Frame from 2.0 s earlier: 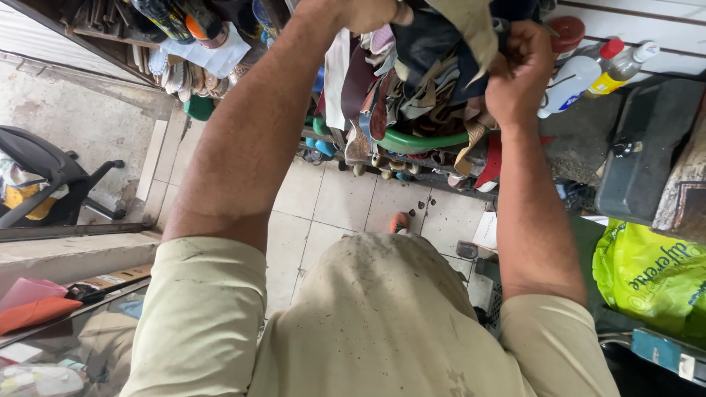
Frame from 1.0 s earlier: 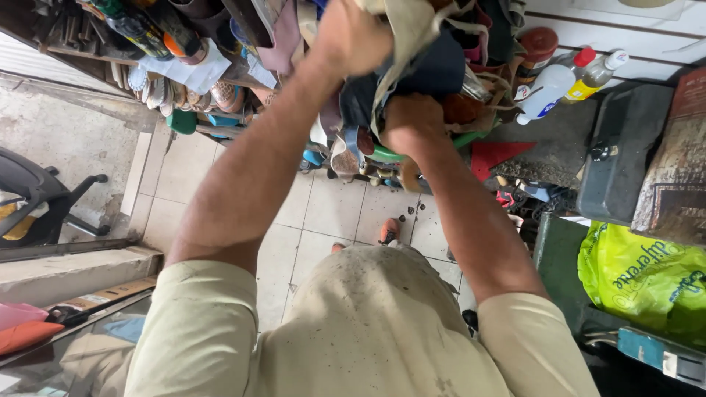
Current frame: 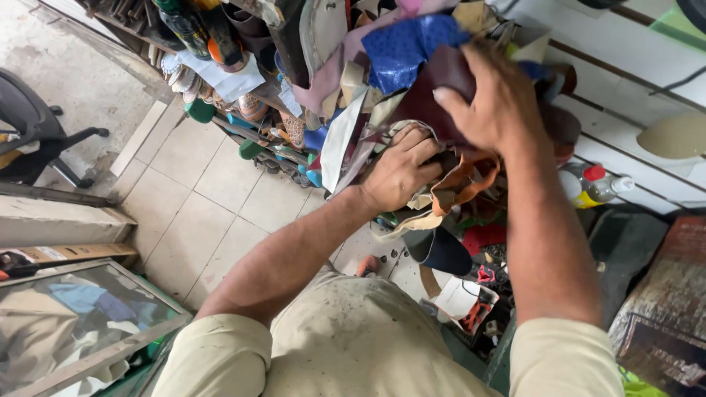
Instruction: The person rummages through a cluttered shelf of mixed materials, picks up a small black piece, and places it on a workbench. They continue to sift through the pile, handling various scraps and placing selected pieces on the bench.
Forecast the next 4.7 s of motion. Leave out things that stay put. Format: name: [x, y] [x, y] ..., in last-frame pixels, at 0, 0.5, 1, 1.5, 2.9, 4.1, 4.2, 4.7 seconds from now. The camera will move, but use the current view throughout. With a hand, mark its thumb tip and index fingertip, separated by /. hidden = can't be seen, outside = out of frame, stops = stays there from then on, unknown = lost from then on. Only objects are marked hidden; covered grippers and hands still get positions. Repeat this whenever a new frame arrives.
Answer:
bunch of mixed leather scraps: [425, 121] [432, 141] [411, 141] [436, 131] [454, 151] [435, 146] [439, 145] [424, 143]
left hand: [444, 172]/[436, 172] [440, 153]/[459, 131] [440, 159]/[448, 152] [427, 148]/[451, 126] [452, 160]/[451, 136] [428, 168]/[456, 147] [430, 164]/[454, 142] [432, 158]/[443, 155]
right hand: [440, 93]/[465, 52] [434, 183]/[445, 149] [423, 74]/[415, 54] [458, 147]/[466, 144] [530, 155]/[547, 134] [455, 166]/[467, 155] [454, 181]/[466, 162] [400, 91]/[392, 35]

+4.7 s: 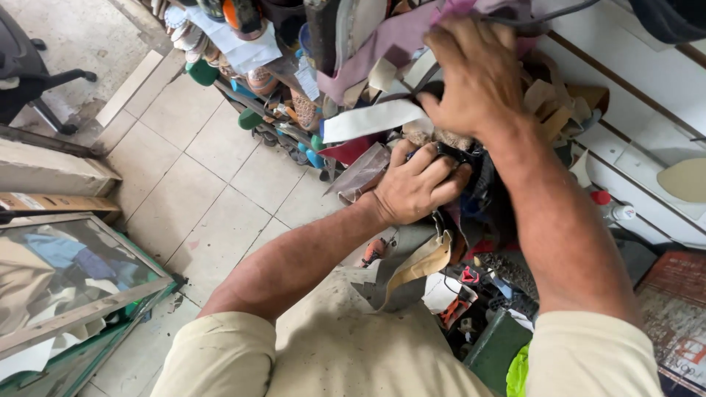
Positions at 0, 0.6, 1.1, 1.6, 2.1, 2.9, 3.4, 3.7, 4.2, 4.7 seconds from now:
bunch of mixed leather scraps: [447, 154] [458, 136] [449, 139] [474, 147] [491, 146] [503, 135] [502, 148] [498, 153] [492, 147] [492, 143]
small black leather piece: hidden hidden hidden hidden hidden hidden [393, 177] [393, 177] [366, 145] [373, 152]
left hand: [453, 172]/[466, 171] [450, 191]/[477, 182] [445, 171]/[473, 141] [324, 166]/[325, 152] [344, 187]/[349, 163] [411, 192]/[411, 183] [350, 147]/[337, 126] [398, 192]/[377, 160] [356, 125]/[342, 147] [366, 153]/[358, 133]
right hand: [428, 94]/[432, 34] [476, 137]/[476, 137] [424, 223]/[469, 137] [481, 183]/[511, 132] [498, 177]/[530, 134] [505, 174]/[546, 117] [505, 173]/[540, 137] [502, 177]/[539, 123] stops

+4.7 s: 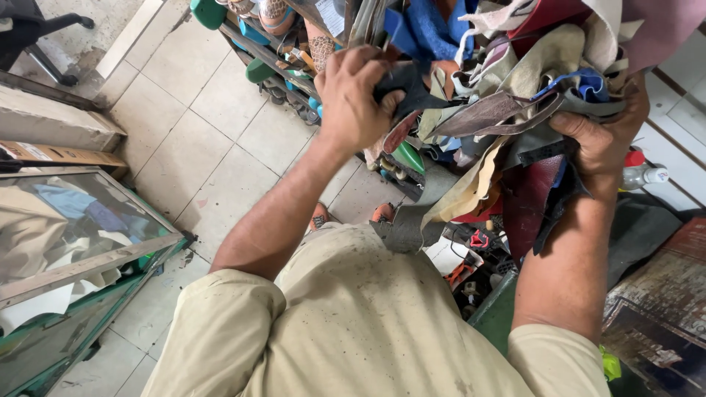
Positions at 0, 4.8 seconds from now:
right hand: [550, 114]/[600, 57] [470, 123]/[476, 121]

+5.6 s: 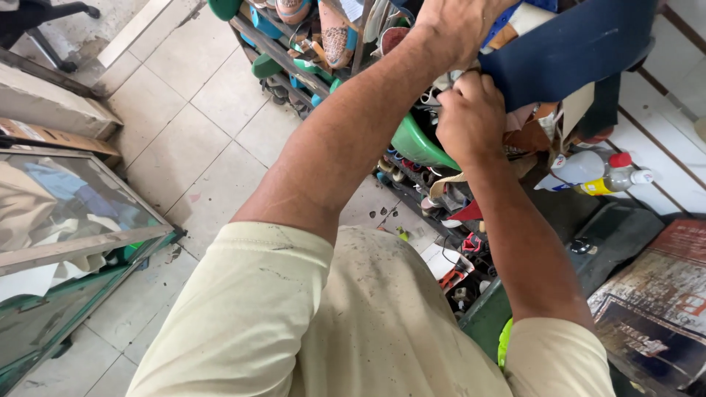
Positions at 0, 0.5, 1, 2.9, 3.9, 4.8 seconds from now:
bunch of mixed leather scraps: hidden outside [410, 113] stops
small black leather piece: hidden hidden hidden [217, 223] outside outside
navy blue leather sheet: [563, 50] [634, 62] [638, 43] hidden hidden hidden
right hand: [450, 104]/[449, 104] [487, 71]/[500, 69] [494, 35]/[510, 34] [441, 72]/[482, 110] [9, 341]/outside outside

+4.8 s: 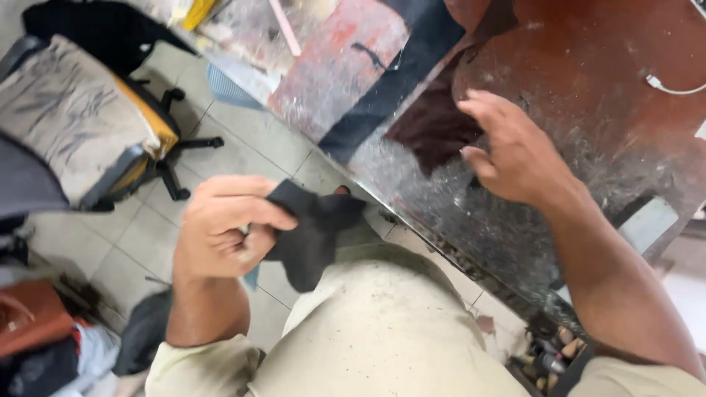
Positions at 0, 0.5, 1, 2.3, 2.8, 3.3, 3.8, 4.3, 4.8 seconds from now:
small black leather piece: [311, 229] [223, 124] [285, 171] outside outside outside outside outside hidden
long black leather strip: [397, 77] [389, 76] [472, 57] hidden hidden outside outside outside outside
left hand: [263, 210]/[292, 229] [196, 118]/[210, 126] [263, 167]/[279, 177] outside outside outside outside outside outside
right hand: [469, 157]/[459, 115] [414, 110]/[412, 109] [473, 108]/[467, 110] unknown

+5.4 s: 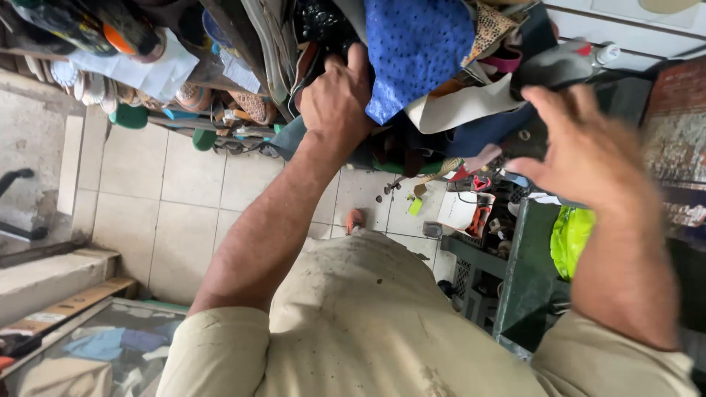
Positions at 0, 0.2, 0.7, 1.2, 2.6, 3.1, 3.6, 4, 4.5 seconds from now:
bunch of mixed leather scraps: [430, 66] [430, 67] [426, 65] [412, 83] stops
small black leather piece: hidden hidden hidden [270, 229] [280, 341] [279, 333] [277, 325] [264, 313] [244, 326]
navy blue leather sheet: [491, 127] [508, 79] [479, 95] stops
pinkish-brown and beige scraps: [282, 200] [282, 200] [282, 200] [282, 200] [282, 200] [287, 197] [273, 214] [264, 258] [383, 71]
left hand: [354, 111]/[352, 70] [359, 98]/[356, 60] [359, 126]/[342, 96] [285, 223]/[263, 205] [297, 317]/[295, 325] unknown
right hand: [501, 162]/[522, 93] [428, 135]/[449, 100] [407, 110]/[414, 99] [437, 139]/[442, 138] [232, 210]/[221, 193] [307, 202]/[305, 195] [282, 212]/[284, 213] [290, 251]/[288, 259] [437, 27]/[421, 6]

